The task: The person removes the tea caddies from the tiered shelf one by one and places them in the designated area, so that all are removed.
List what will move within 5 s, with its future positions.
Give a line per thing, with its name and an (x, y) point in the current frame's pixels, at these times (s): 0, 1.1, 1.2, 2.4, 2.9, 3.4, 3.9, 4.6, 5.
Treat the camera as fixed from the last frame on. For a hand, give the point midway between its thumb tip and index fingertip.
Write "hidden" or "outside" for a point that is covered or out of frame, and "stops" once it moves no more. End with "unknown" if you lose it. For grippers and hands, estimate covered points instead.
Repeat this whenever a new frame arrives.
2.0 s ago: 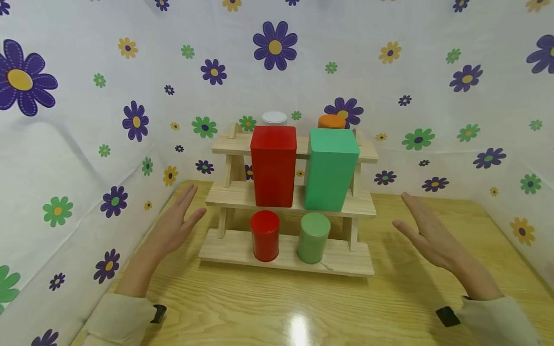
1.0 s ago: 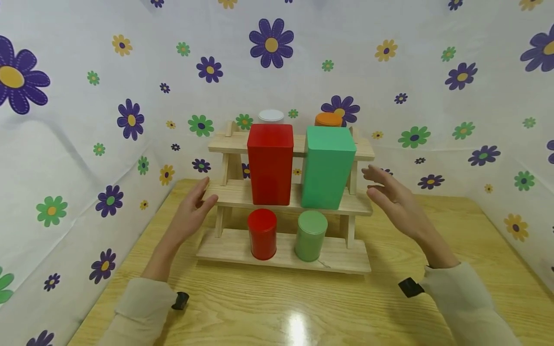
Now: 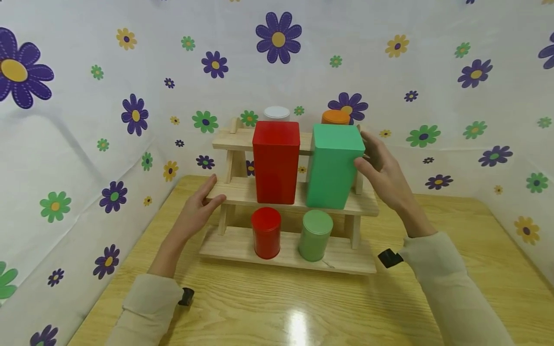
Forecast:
tall mint green rectangular tin: (335, 166) (342, 167) (346, 168) (441, 184) (451, 195) (438, 203) (423, 200) (402, 195) (396, 194)
right hand: (355, 146) (356, 143) (360, 143) (466, 157) (474, 171) (452, 180) (434, 177) (416, 177) (409, 175)

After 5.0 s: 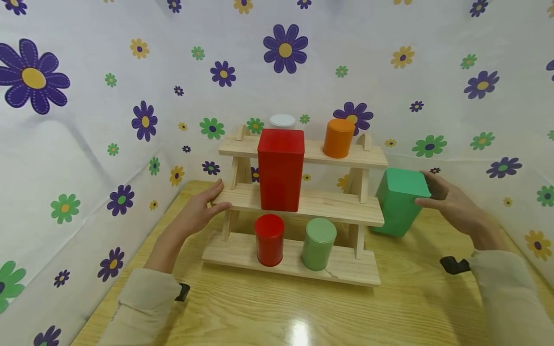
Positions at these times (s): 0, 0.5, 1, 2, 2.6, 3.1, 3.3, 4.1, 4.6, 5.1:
tall mint green rectangular tin: (401, 203) (397, 205) (396, 204) (390, 209) stops
right hand: (415, 184) (410, 186) (411, 186) (400, 173) (349, 165) (322, 157) (316, 155) (298, 148) (294, 145) (303, 143)

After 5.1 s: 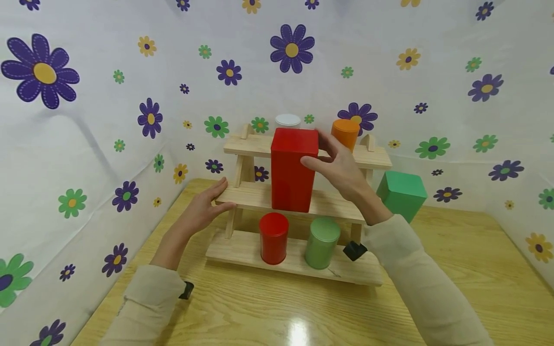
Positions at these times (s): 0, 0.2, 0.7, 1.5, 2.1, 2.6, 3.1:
tall red rectangular tin: (293, 170) (298, 169) (320, 163) (368, 160) (408, 171) (447, 177) (482, 188)
right hand: (308, 143) (314, 141) (338, 136) (390, 132) (433, 143) (473, 151) (500, 163)

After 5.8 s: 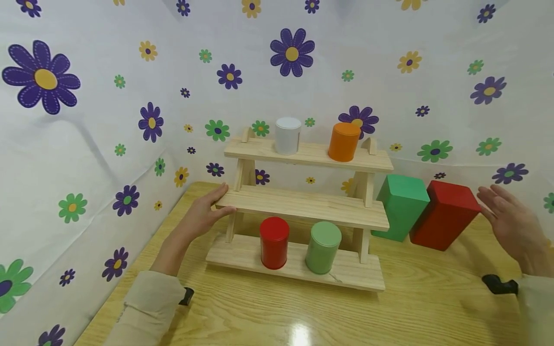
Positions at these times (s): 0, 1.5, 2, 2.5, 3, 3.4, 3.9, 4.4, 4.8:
right hand: (489, 188) (413, 209) (376, 222) (355, 229) (339, 233) (329, 233) (324, 234) (324, 234) (330, 234)

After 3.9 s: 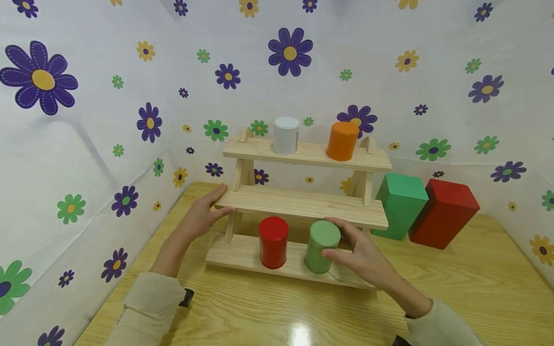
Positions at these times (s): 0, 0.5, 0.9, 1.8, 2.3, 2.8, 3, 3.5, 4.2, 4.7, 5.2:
pale green cylindrical tin: (323, 246) (323, 246) (329, 248) (380, 233) (411, 228) (417, 228) (413, 232) (403, 241) (396, 243) stops
right hand: (323, 233) (323, 233) (329, 233) (386, 219) (417, 215) (425, 215) (421, 220) (408, 229) (400, 230) (404, 230) (421, 217)

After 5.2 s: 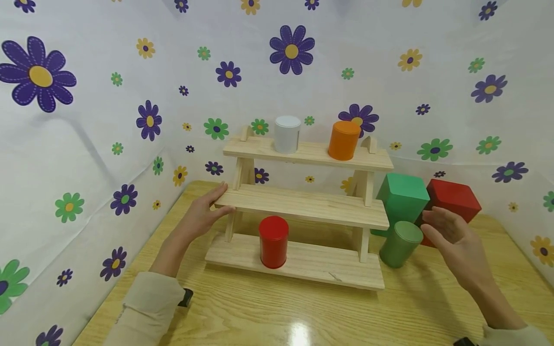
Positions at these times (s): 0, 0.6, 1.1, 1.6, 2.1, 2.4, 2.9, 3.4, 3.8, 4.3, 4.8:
red cylindrical tin: (274, 242) (274, 242) (274, 242) (274, 242) (274, 242) (274, 242) (274, 242) (274, 244) (283, 247) (308, 251) (340, 252)
right hand: (422, 218) (388, 224) (355, 233) (327, 235) (303, 235) (289, 234) (275, 231) (273, 231) (283, 234) (308, 237) (341, 238)

